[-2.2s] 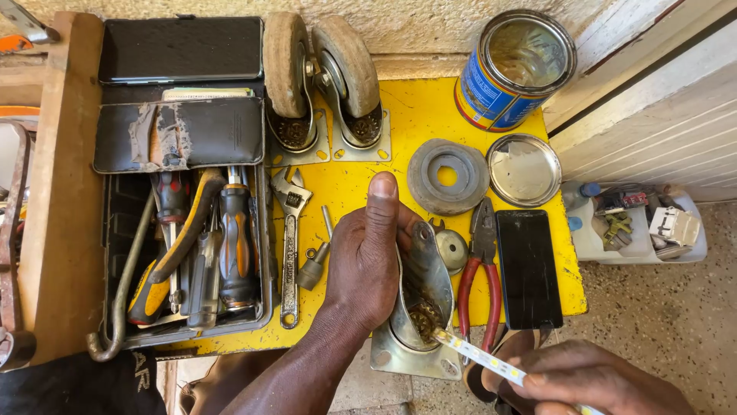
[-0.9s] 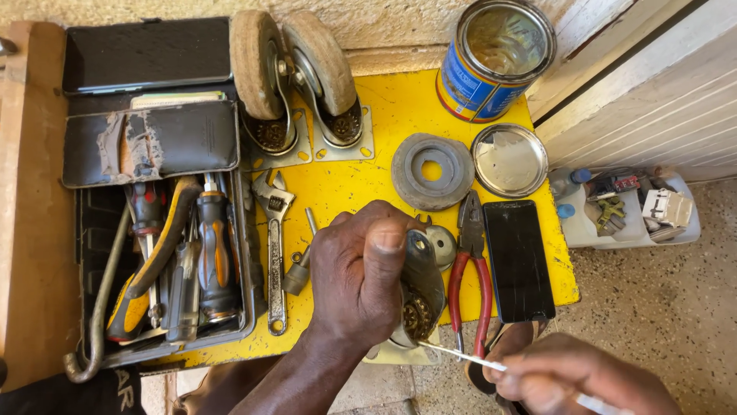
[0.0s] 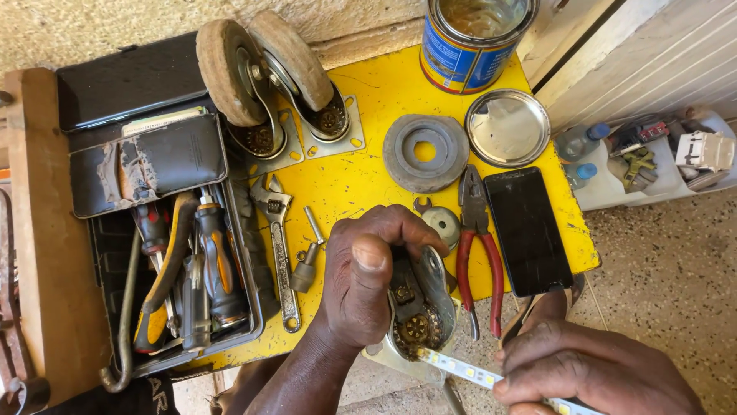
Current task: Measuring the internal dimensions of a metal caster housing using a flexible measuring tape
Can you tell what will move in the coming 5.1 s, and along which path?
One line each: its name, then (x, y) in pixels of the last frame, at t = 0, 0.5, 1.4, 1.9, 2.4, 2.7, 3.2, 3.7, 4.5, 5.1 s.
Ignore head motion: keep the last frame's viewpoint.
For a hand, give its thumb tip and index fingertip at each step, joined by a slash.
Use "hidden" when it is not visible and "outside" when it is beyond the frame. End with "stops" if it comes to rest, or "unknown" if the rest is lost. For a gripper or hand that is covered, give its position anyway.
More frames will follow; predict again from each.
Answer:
metal caster housing without wheel: (415, 317) (421, 321) (414, 312) (420, 311) (423, 307) (420, 305) (414, 296) (417, 294) (416, 312) (430, 309)
thin white LED strip: (489, 379) (508, 376) (482, 352) (488, 343) (500, 351) (608, 339) (586, 357) (596, 337) (489, 364) (456, 370)
left hand: (365, 249)/(441, 257) (383, 240)/(443, 258) (402, 204)/(390, 252) (416, 213)/(397, 258) (408, 211)/(397, 257) (392, 204)/(420, 249) (357, 190)/(406, 238) (347, 205)/(412, 231) (301, 269)/(416, 246) (312, 279)/(425, 250)
right hand: (499, 404)/(503, 399) (512, 407)/(512, 387) (481, 381)/(484, 363) (501, 370)/(499, 347) (527, 356)/(506, 341) (552, 333)/(524, 319) (538, 353)/(516, 334) (556, 331)/(532, 312) (517, 385)/(492, 352) (506, 385)/(479, 342)

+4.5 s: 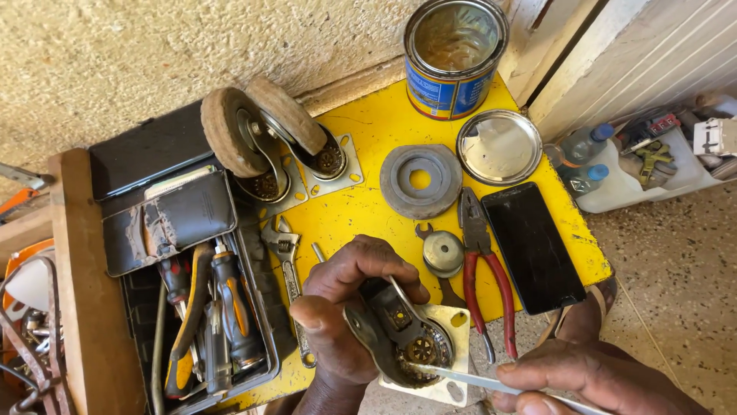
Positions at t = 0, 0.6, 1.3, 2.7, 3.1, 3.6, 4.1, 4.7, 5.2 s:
metal caster housing without wheel: (410, 344) (419, 341) (419, 340) (433, 338) (431, 336) (423, 336) (426, 336) stops
thin white LED strip: (501, 386) (469, 395) (462, 411) (471, 399) (476, 397) (502, 373) (512, 399) (530, 396) (559, 401)
left hand: (295, 314)/(410, 277) (301, 325)/(416, 281) (317, 323)/(426, 285) (373, 321)/(439, 291) (399, 308)/(445, 293) (405, 266)/(422, 292) (405, 248)/(399, 293) (419, 249)/(423, 300) (408, 251)/(405, 291)
right hand: (531, 407)/(502, 373) (521, 408)/(491, 364) (561, 379)/(563, 308) outside outside outside/(501, 365) (479, 406)/(473, 368) (505, 404)/(493, 373) (517, 397)/(499, 382)

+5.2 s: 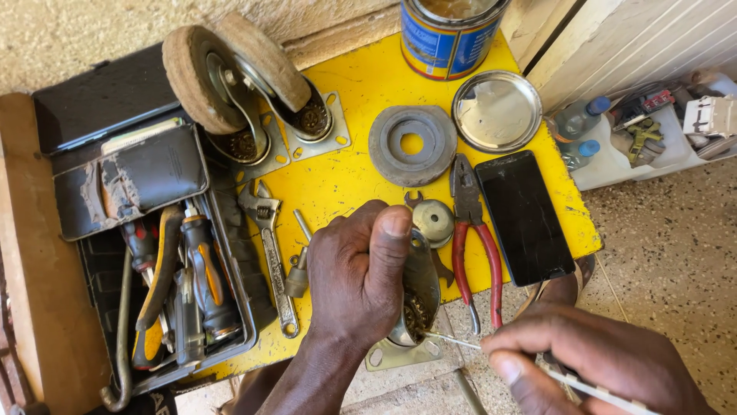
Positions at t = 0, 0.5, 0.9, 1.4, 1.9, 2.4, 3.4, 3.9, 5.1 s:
metal caster housing without wheel: (417, 305) (413, 300) (409, 306) (407, 302) (408, 303) (410, 299) (405, 303) (404, 306) (404, 323)
thin white LED strip: (546, 370) (611, 310) (592, 357) (480, 354) (509, 375) (464, 343) (455, 349) (462, 349) (460, 368)
left hand: (398, 213)/(392, 258) (333, 206)/(416, 231) (299, 196)/(400, 219) (310, 185)/(406, 221) (319, 178)/(411, 222) (321, 177)/(410, 222) (314, 181)/(407, 221) (313, 183)/(407, 225) (294, 211)/(414, 241)
right hand: (504, 366)/(486, 351) (581, 311)/(535, 300) (555, 364)/(540, 344) (492, 398)/(492, 367) (474, 377)/(477, 347) (470, 373)/(466, 354) (462, 373)/(464, 375) (470, 378)/(475, 382) (479, 412)/(477, 381)

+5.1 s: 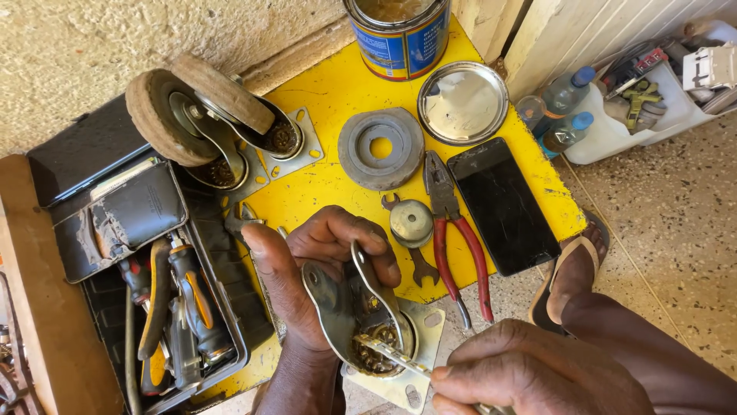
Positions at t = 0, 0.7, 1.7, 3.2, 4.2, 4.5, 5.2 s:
metal caster housing without wheel: (368, 332) (367, 331) (362, 332) (375, 306) (389, 302) (385, 303) (396, 316)
thin white LED strip: (424, 371) (447, 367) (456, 385) (494, 335) (549, 318) (551, 334) (524, 348)
left hand: (249, 237)/(375, 250) (242, 238)/(371, 249) (249, 235)/(371, 251) (334, 217)/(361, 256) (338, 229)/(389, 239) (348, 239)/(392, 243) (377, 229)/(389, 254)
right hand: (442, 413)/(442, 382) (474, 394)/(461, 369) outside/(470, 406) (500, 368)/(498, 339) (584, 342)/(545, 323) (520, 350)/(494, 327) (481, 354)/(461, 323)

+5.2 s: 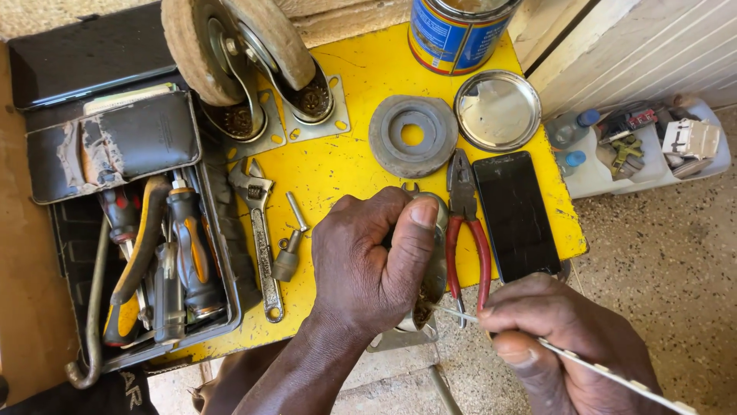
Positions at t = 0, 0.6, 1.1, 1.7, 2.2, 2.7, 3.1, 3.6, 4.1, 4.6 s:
metal caster housing without wheel: (423, 300) (417, 309) (414, 306) (408, 310) (405, 318) stops
thin white LED strip: (553, 348) (516, 360) (566, 352) (564, 357) (568, 348) (563, 367) (558, 366) (553, 357) (559, 358) (575, 302)
left hand: (425, 208)/(419, 238) (417, 191)/(400, 243) (414, 189)/(385, 244) (391, 195)/(438, 242) (396, 202)/(440, 248) (428, 203)/(413, 256) (441, 210)/(409, 259) (443, 202)/(403, 261) (440, 200)/(418, 264) (434, 193)/(393, 253)
right hand: (512, 348)/(484, 318) (474, 361)/(460, 328) (496, 352)/(476, 322) (502, 371)/(471, 344) (517, 361)/(486, 346) (519, 379)/(489, 362) (501, 372)/(475, 360) (493, 357)/(470, 323) (488, 365)/(468, 335) (528, 302)/(503, 294)

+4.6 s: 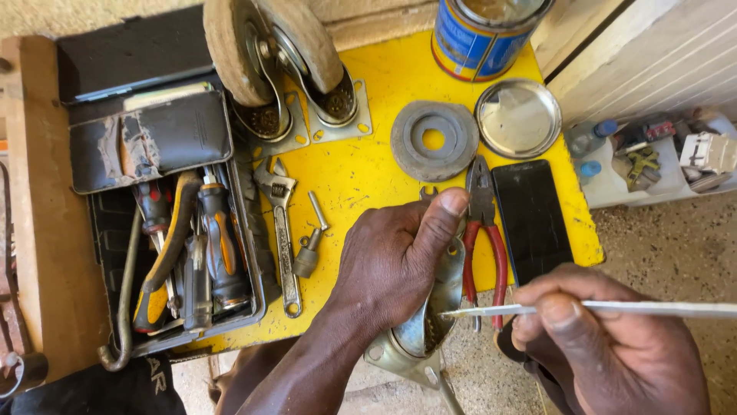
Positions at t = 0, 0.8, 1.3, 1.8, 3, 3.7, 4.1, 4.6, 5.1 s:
metal caster housing without wheel: (428, 316) (419, 307) (420, 293) (423, 293) (437, 315) (439, 321) (440, 320) (445, 313) (466, 289)
thin white LED strip: (593, 305) (450, 330) (451, 357) (497, 341) (600, 356) (603, 352) (596, 370) (596, 356) (602, 339)
left hand: (456, 195)/(413, 251) (425, 176)/(389, 240) (408, 170)/(382, 233) (381, 185)/(434, 227) (442, 203)/(449, 261) (446, 216)/(450, 265) (446, 209)/(450, 265) (445, 216)/(443, 260) (437, 269)/(454, 238)
right hand: (546, 304)/(520, 296) (463, 376)/(460, 337) (469, 399)/(496, 401) (508, 374)/(502, 339) (510, 349)/(488, 328) (515, 343)/(489, 328) (506, 351)/(477, 332) (512, 339)/(489, 341) (517, 321)/(497, 339)

